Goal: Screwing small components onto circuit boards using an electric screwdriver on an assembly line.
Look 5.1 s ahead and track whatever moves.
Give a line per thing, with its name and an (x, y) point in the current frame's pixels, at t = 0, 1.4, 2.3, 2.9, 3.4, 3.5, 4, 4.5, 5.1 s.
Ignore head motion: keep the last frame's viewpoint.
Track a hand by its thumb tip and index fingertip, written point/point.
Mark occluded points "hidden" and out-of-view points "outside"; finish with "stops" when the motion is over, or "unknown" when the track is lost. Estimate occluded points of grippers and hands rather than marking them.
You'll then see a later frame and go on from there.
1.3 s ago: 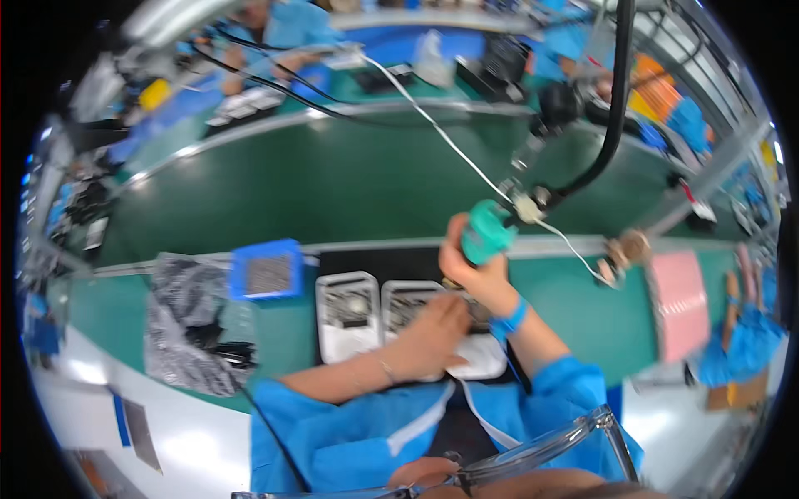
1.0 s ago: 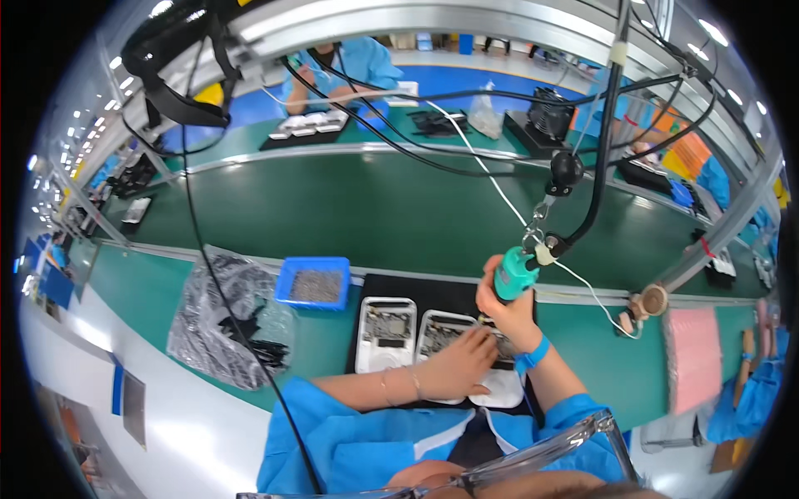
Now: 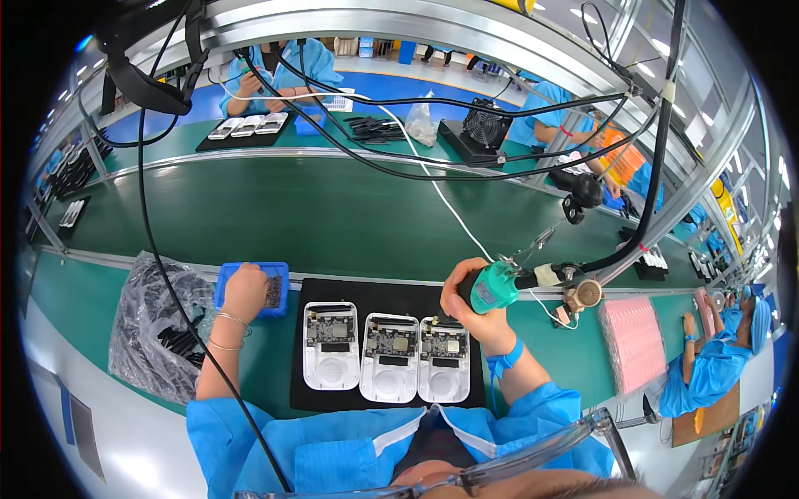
green and black electric screwdriver: (487, 288) (467, 277) (437, 272) (406, 269) (367, 268) (372, 276) (418, 256) (409, 256) (409, 259)
left hand: (264, 284)/(259, 288) (383, 339)/(380, 333) (387, 372)/(387, 344) (388, 377)/(385, 344) (388, 373)/(385, 343) (388, 373)/(385, 343) (265, 294)/(263, 291) (267, 284)/(263, 285) (332, 328)/(336, 317)
right hand: (445, 301)/(453, 281) (420, 294)/(430, 267) (394, 283)/(402, 262) (370, 281)/(376, 262) (342, 285)/(345, 275) (344, 293)/(347, 277) (378, 267)/(385, 249) (369, 273)/(374, 255) (363, 278)/(367, 259)

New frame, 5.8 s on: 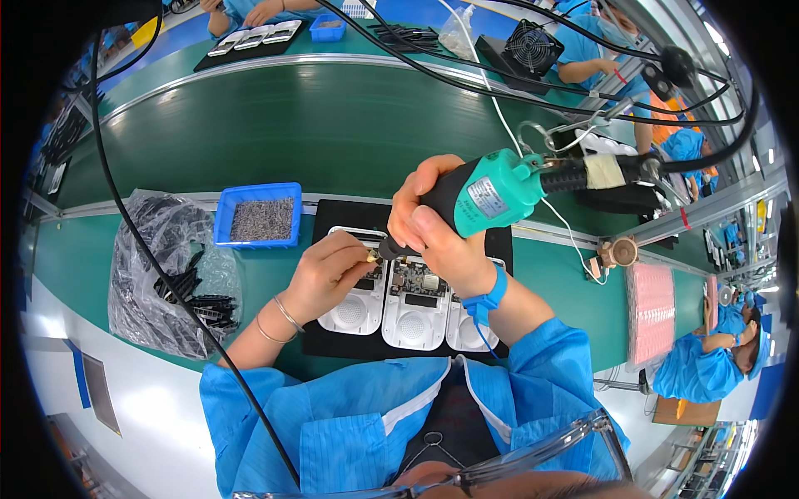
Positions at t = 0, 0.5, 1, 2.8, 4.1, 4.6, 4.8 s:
green and black electric screwdriver: (472, 200) (382, 170) (354, 167) (662, 270) (688, 312) (675, 345) (683, 349)
white housing with circuit board: (353, 284) (353, 284) (353, 284) (353, 284) (353, 284) (362, 269) (357, 264)
white housing with circuit board: (474, 309) (474, 309) (474, 309) (474, 309) (474, 309) (483, 305) (494, 308)
left hand: (370, 270)/(367, 258) (368, 297)/(361, 261) (370, 296)/(364, 260) (375, 255)/(387, 236) (289, 336)/(279, 322) (356, 348)/(356, 341) (353, 353)/(357, 342)
right hand: (409, 219)/(417, 184) (335, 188)/(342, 160) (312, 187)/(317, 167) (641, 265)/(645, 242) (678, 332)/(686, 287) (659, 363)/(676, 322) (671, 367)/(688, 335)

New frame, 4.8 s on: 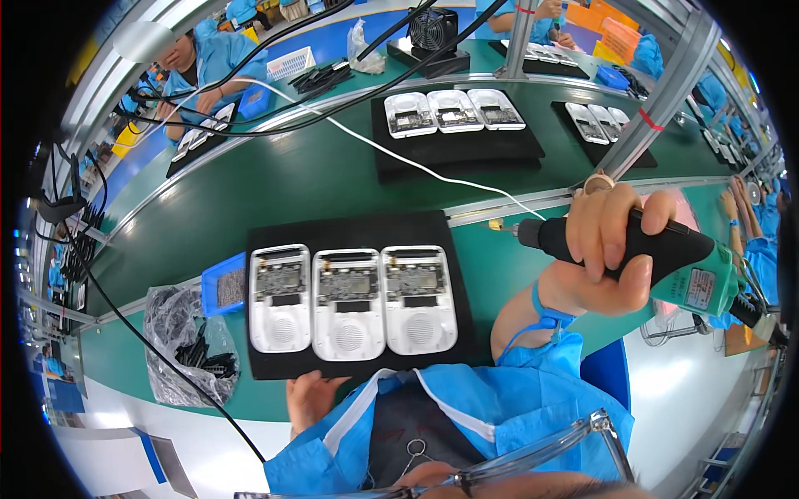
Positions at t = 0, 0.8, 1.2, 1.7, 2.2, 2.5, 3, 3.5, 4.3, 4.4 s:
green and black electric screwdriver: (649, 253) outside outside outside outside outside outside outside outside outside
black foam tray: (355, 294) (398, 313) (406, 305) (398, 348) stops
white housing with circuit board: (280, 298) (308, 344) (324, 316) (320, 360) stops
white housing with circuit board: (348, 304) (386, 321) (401, 307) (394, 352) stops
white housing with circuit board: (418, 299) (474, 310) (473, 305) (469, 326) stops
left hand: (314, 376)/(315, 366) (369, 365)/(367, 363) (377, 334)/(379, 336) (371, 384)/(384, 383) (243, 425)/(237, 421) (236, 424)/(234, 423) (263, 462)/(263, 457) outside outside outside
right hand: (636, 293)/(650, 227) outside outside outside outside outside outside outside outside outside

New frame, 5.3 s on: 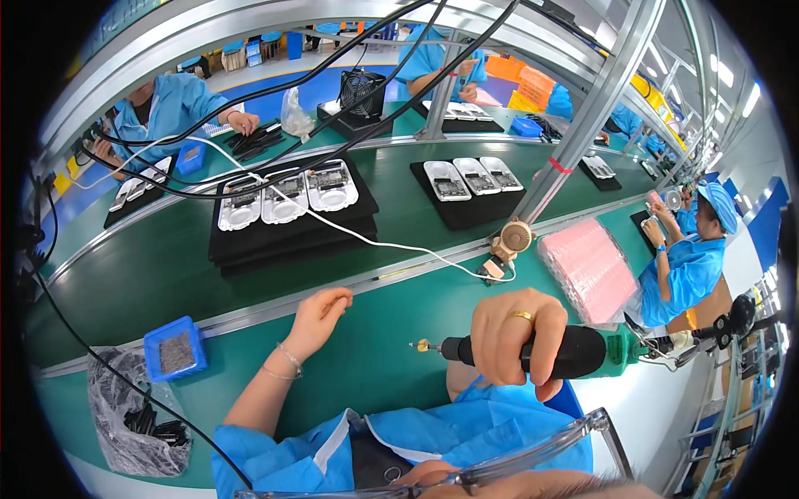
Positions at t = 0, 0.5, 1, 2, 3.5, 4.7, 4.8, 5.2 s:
green and black electric screwdriver: (562, 352) (585, 343) (598, 328) (617, 308) (627, 240) (637, 265) (642, 272) (654, 285)
black foam tray: (472, 188) (472, 188) (472, 188) (456, 192) (456, 259) (407, 327) (401, 326) (389, 340)
white housing with circuit board: (446, 181) (446, 181) (446, 181) (425, 182) (429, 264) (354, 295) (355, 284) (355, 279)
white housing with circuit board: (476, 176) (476, 176) (476, 176) (457, 179) (455, 232) (412, 296) (410, 295) (401, 311)
white housing with circuit board: (501, 173) (501, 173) (501, 173) (486, 177) (479, 208) (467, 295) (466, 304) (442, 355)
left hand: (343, 303)/(351, 298) (399, 252)/(404, 249) (441, 227)/(434, 225) (421, 227)/(417, 222) (459, 344)/(455, 340) (364, 386)/(338, 357) (346, 371)/(320, 339) (303, 325)/(295, 295)
right hand: (550, 401)/(540, 381) (566, 392)/(561, 369) (590, 373)/(586, 351) (608, 348)/(604, 332) (629, 284)/(618, 262) (630, 312)/(619, 276) (628, 315)/(616, 276) (643, 315)/(629, 277)

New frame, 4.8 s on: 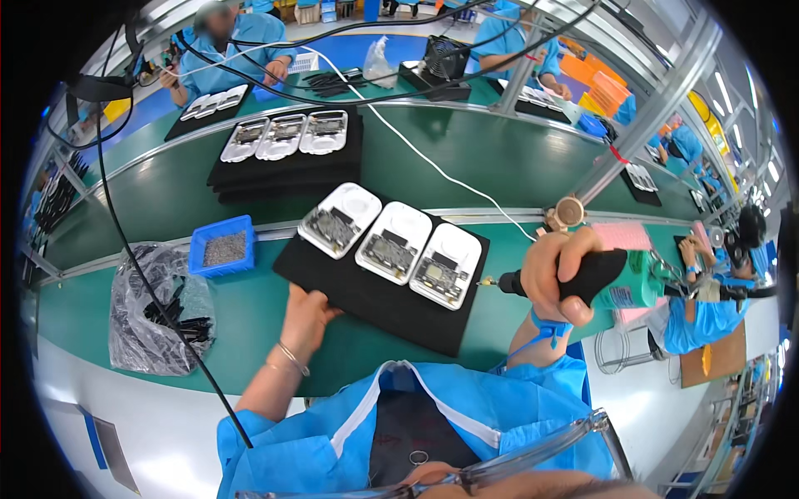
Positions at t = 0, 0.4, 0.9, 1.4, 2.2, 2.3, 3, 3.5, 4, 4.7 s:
green and black electric screwdriver: (599, 279) (609, 300) (589, 295) (526, 216) (504, 186) (492, 186) (465, 187) (451, 191) (396, 208) (378, 216)
black foam tray: (385, 269) (377, 281) (368, 295) (372, 307) (376, 299) stops
white housing with circuit board: (340, 220) (348, 216) (415, 250) (435, 289) (431, 284) stops
white housing with circuit board: (395, 242) (391, 256) (373, 295) (379, 317) (383, 309) stops
white housing with circuit board: (446, 264) (420, 309) (326, 335) (320, 328) (322, 316) stops
small black plastic strip: hidden hidden hidden hidden hidden hidden (173, 250) (284, 201) (319, 259) (327, 260)
left hand: (325, 296)/(314, 264) (304, 250)/(306, 224) (364, 216)/(387, 201) (396, 245)/(424, 251) (180, 297)/(180, 296) (178, 306)/(177, 303) (192, 261)/(182, 239) (298, 220)/(295, 208) (337, 297)/(337, 282) (344, 291)/(346, 272)
right hand: (566, 321)/(566, 273) (580, 328)/(582, 280) (545, 322)/(548, 281) (489, 245)/(489, 210) (484, 221)/(482, 186) (471, 216)/(469, 182) (436, 215)/(442, 187) (411, 221)/(411, 196) (359, 236)/(359, 215) (343, 241)/(344, 220)

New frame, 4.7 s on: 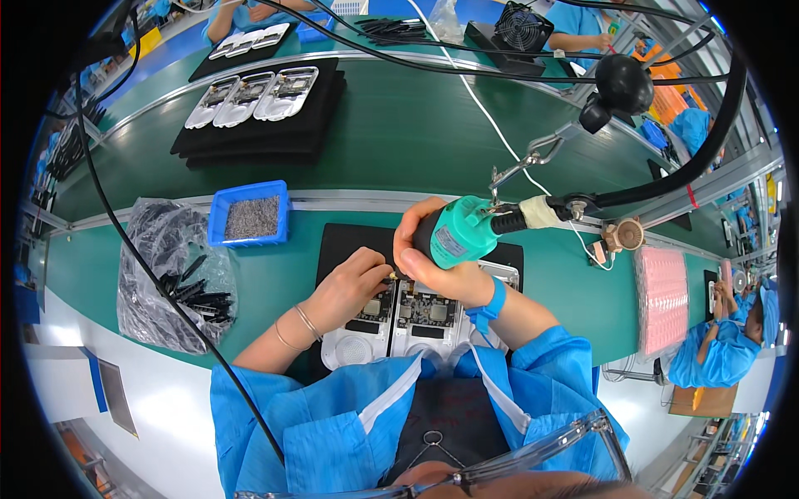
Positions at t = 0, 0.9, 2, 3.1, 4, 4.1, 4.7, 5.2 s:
green and black electric screwdriver: (451, 233) (429, 234) (577, 249) (562, 266) (580, 282) (581, 279) (603, 279) (576, 260)
white housing with circuit board: (360, 322) (358, 322) (350, 301) stops
small black plastic strip: (375, 274) hidden (360, 261) (360, 261) (360, 261) (360, 261) (360, 261) hidden
small black plastic strip: hidden hidden hidden hidden hidden hidden (199, 255) (375, 252)
left hand: (384, 292)/(389, 273) (382, 289)/(389, 271) (343, 239)/(346, 224) (435, 298)/(429, 288) (268, 260)/(269, 246) (209, 257)/(208, 250) (193, 257)/(197, 240) (373, 266)/(379, 254)
right hand: (399, 258)/(405, 230) (383, 260)/(390, 242) (530, 255)/(543, 227) (514, 291)/(520, 256) (541, 307)/(538, 264) (544, 304)/(541, 261) (573, 298)/(564, 256) (526, 275)/(536, 245)

